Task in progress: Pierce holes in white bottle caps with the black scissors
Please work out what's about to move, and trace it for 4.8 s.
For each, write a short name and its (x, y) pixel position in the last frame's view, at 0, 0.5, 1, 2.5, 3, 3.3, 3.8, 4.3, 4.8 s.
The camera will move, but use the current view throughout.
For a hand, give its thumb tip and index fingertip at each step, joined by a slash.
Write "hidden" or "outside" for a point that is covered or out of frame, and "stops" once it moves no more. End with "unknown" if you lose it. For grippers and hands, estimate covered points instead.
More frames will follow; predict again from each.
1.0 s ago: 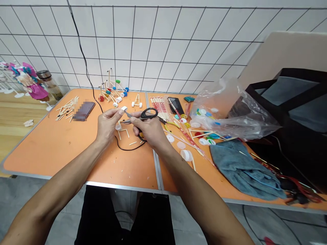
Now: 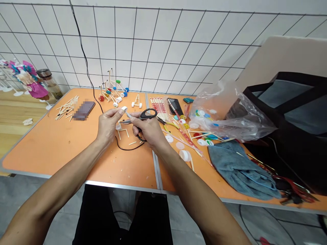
black scissors: (138, 120) (136, 120) (133, 121) (139, 120) (138, 120) (133, 121) (138, 121) (138, 121) (126, 127)
right hand: (127, 116)/(125, 117) (128, 118)/(123, 117) (128, 121)/(122, 118) (127, 118)/(124, 119) (127, 117)/(123, 119) (127, 121)/(121, 118) (126, 118)/(124, 119) (127, 119)/(123, 118) (131, 123)/(126, 120)

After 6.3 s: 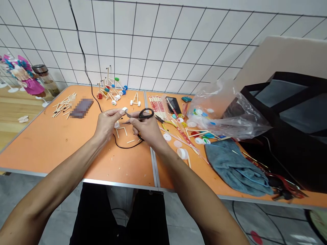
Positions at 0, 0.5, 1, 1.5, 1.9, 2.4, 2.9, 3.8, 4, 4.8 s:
black scissors: (137, 120) (131, 123) (133, 121) (131, 121) (131, 122) (131, 121) (131, 121) (132, 120) (131, 121) (137, 120)
left hand: (128, 110)/(124, 109) (127, 110)/(123, 110) (126, 109)/(123, 110) (122, 107)/(121, 109) (119, 106)/(120, 107) (122, 105)/(121, 108) (122, 105)/(121, 108) (124, 106)/(121, 108) (126, 107)/(122, 108) (128, 108)/(124, 108)

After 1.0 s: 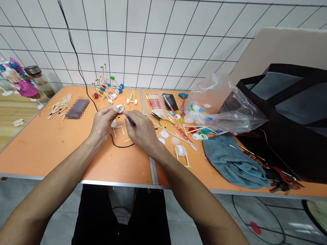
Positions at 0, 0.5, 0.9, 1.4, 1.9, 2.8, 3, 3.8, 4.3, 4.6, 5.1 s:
left hand: (122, 108)/(118, 109) (118, 106)/(116, 108) (114, 105)/(116, 106) (117, 104)/(117, 107) (118, 103)/(117, 106) (119, 104)/(117, 107) (121, 106)/(118, 107) stops
right hand: (126, 119)/(119, 117) (126, 120)/(119, 118) (125, 119)/(118, 118) (125, 119)/(118, 118) (125, 119)/(118, 118) (126, 119)/(118, 118) (125, 121)/(118, 118) (123, 116)/(122, 117) (121, 115)/(123, 117) (123, 122)/(119, 120) (121, 117)/(121, 117)

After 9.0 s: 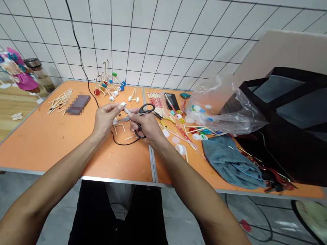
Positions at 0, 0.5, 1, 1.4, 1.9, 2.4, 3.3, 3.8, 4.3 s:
left hand: (127, 103)/(122, 106) (124, 103)/(120, 107) (122, 102)/(119, 106) (119, 100)/(120, 105) (118, 99)/(119, 103) (119, 99)/(119, 103) (118, 105)/(119, 104) stops
right hand: (123, 113)/(127, 115) (125, 117)/(122, 113) (125, 115)/(122, 116) (126, 115)/(122, 116) (126, 113)/(126, 114) (125, 109)/(128, 113) (130, 107)/(131, 111) (129, 107)/(130, 111) (127, 115)/(126, 115)

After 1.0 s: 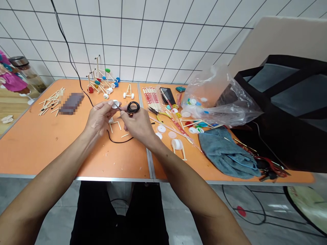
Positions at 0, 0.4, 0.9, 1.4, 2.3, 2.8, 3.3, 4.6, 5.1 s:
black scissors: (128, 112) (128, 112) (132, 112) (133, 113) (135, 110) (134, 111) (133, 112) stops
right hand: (120, 112)/(117, 113) (120, 112)/(117, 113) (120, 110)/(120, 111) (119, 106)/(122, 110) (123, 103)/(125, 107) (122, 104)/(124, 108) (121, 112)/(121, 112) stops

